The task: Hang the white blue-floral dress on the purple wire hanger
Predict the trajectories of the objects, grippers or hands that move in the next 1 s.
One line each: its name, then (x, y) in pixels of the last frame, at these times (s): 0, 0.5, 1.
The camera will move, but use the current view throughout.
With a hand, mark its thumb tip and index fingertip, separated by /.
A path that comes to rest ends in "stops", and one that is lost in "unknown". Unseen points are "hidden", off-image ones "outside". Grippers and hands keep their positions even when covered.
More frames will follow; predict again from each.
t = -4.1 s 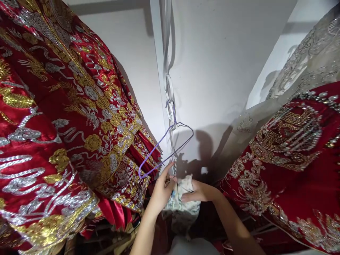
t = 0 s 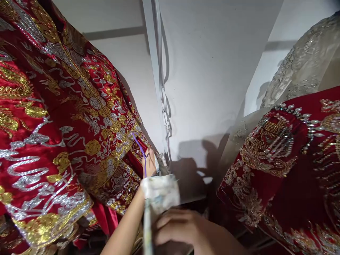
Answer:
white blue-floral dress: (159, 198) (159, 184) (164, 180)
right hand: outside/(163, 248) (188, 200)/(181, 207) (172, 190)/(174, 204)

